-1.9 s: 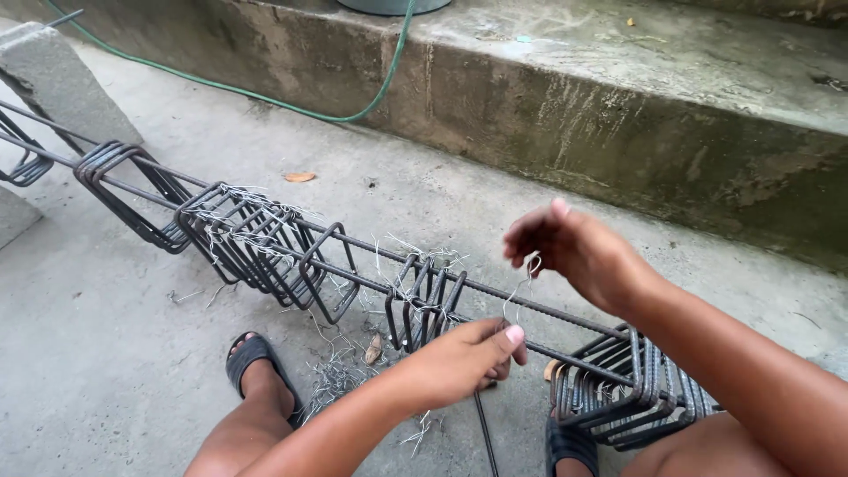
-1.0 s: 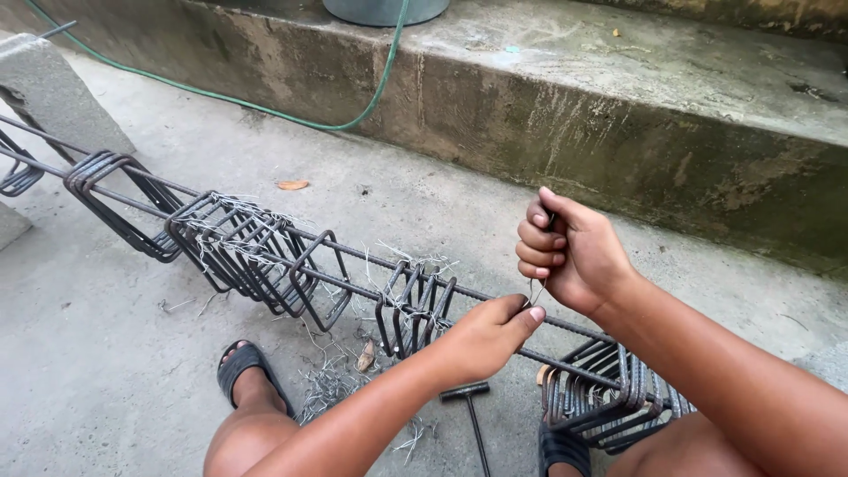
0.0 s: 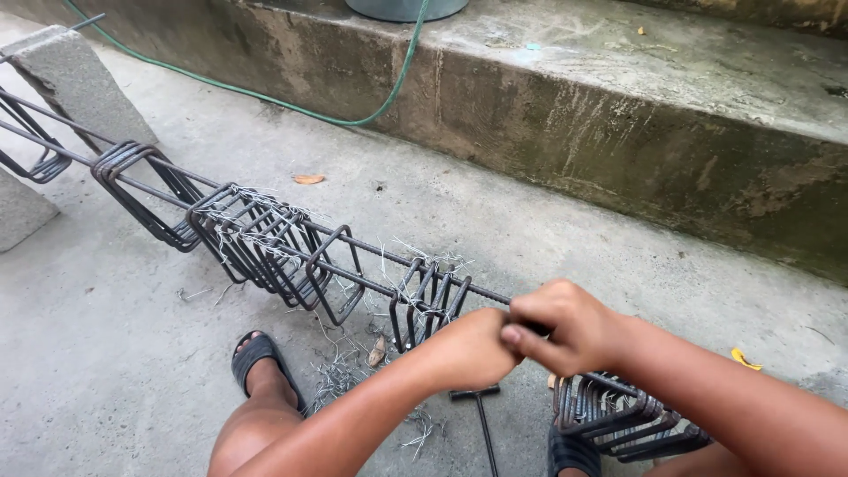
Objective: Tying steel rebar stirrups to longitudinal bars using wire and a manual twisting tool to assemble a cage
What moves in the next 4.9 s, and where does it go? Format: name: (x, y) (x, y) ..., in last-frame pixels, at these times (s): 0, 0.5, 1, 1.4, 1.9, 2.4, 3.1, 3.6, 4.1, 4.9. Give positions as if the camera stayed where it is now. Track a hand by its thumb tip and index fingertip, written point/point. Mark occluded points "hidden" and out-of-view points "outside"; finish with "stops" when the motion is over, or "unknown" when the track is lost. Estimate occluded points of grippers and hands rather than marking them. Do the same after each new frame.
short bent tie wire: (544, 289) (536, 283) (520, 265) (545, 279) (452, 221) (435, 234) (422, 272) (448, 271) (466, 274) (489, 278)
small wired bunch of steel stirrups: (428, 302) (428, 302) (428, 302) (428, 302) (428, 302) (439, 314) (445, 323) (418, 348) (430, 350) (431, 323)
left hand: (516, 348)/(516, 368) (470, 244)/(511, 279) (514, 270)/(519, 274) (534, 284)/(541, 266) (444, 249)/(447, 249) (422, 263)/(423, 258) (408, 278)/(415, 272) (424, 288)/(427, 287) (466, 290)/(470, 284) (454, 284)/(458, 289)
right hand: (507, 335)/(532, 345) (567, 222)/(572, 265) (571, 203)/(541, 218) (570, 185)/(551, 223) (508, 229)/(503, 218) (454, 333)/(463, 266) (464, 327)/(470, 267) (485, 315)/(492, 263) unknown

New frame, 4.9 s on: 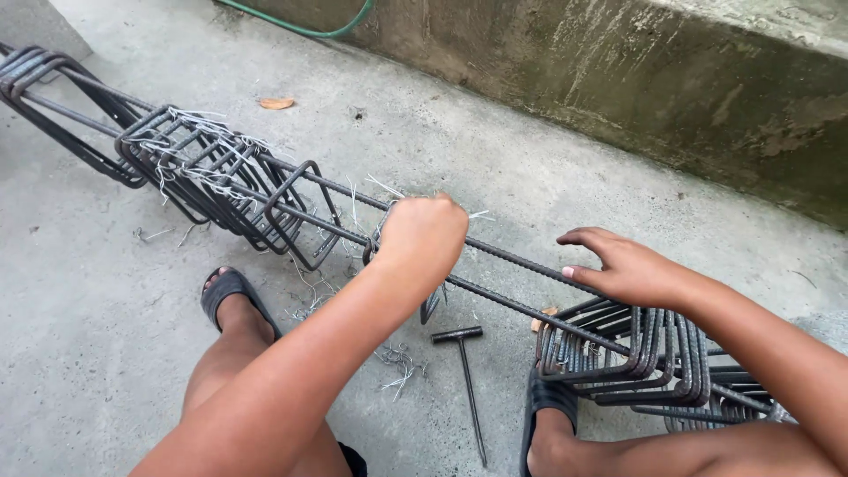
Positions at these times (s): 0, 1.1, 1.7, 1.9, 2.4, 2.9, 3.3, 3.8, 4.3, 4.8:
small wired bunch of steel stirrups: (411, 265) (420, 257) (422, 260) (419, 260) (418, 256) (427, 267) (430, 262) (414, 252) (415, 256) (409, 243)
left hand: (438, 221)/(442, 226) (451, 230)/(447, 225) (459, 223)/(454, 224) (459, 221)/(453, 222) (460, 224)/(462, 223) (460, 219)/(464, 213) (468, 216)/(478, 217) (510, 238)/(519, 240) (483, 217)/(502, 212) (500, 274)/(496, 269)
right hand: (571, 271)/(564, 245) (504, 231)/(503, 216) (500, 210)/(497, 213) (503, 210)/(498, 210) (500, 231)/(500, 222) (491, 270)/(456, 250) (475, 268)/(481, 250) (566, 254)/(567, 244) (608, 255)/(608, 248) (619, 265)/(620, 259)

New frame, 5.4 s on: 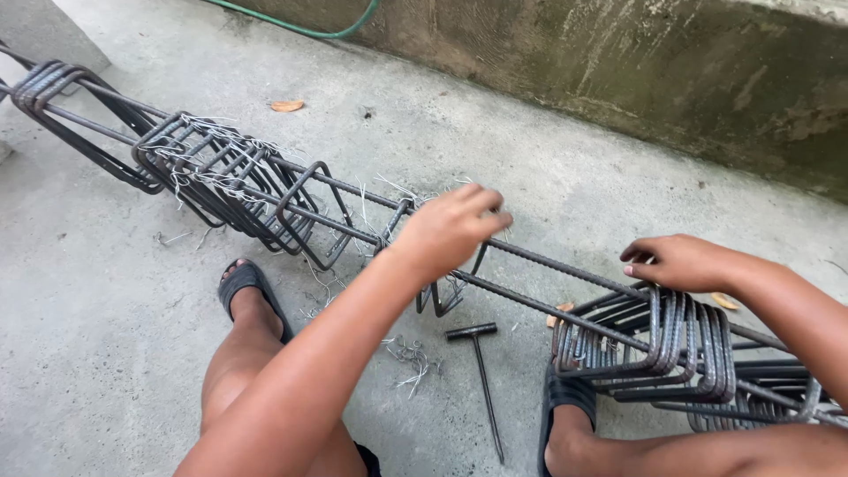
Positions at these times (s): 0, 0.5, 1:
right hand: (629, 271)/(631, 264) (606, 263)/(606, 255) (575, 256)/(574, 252)

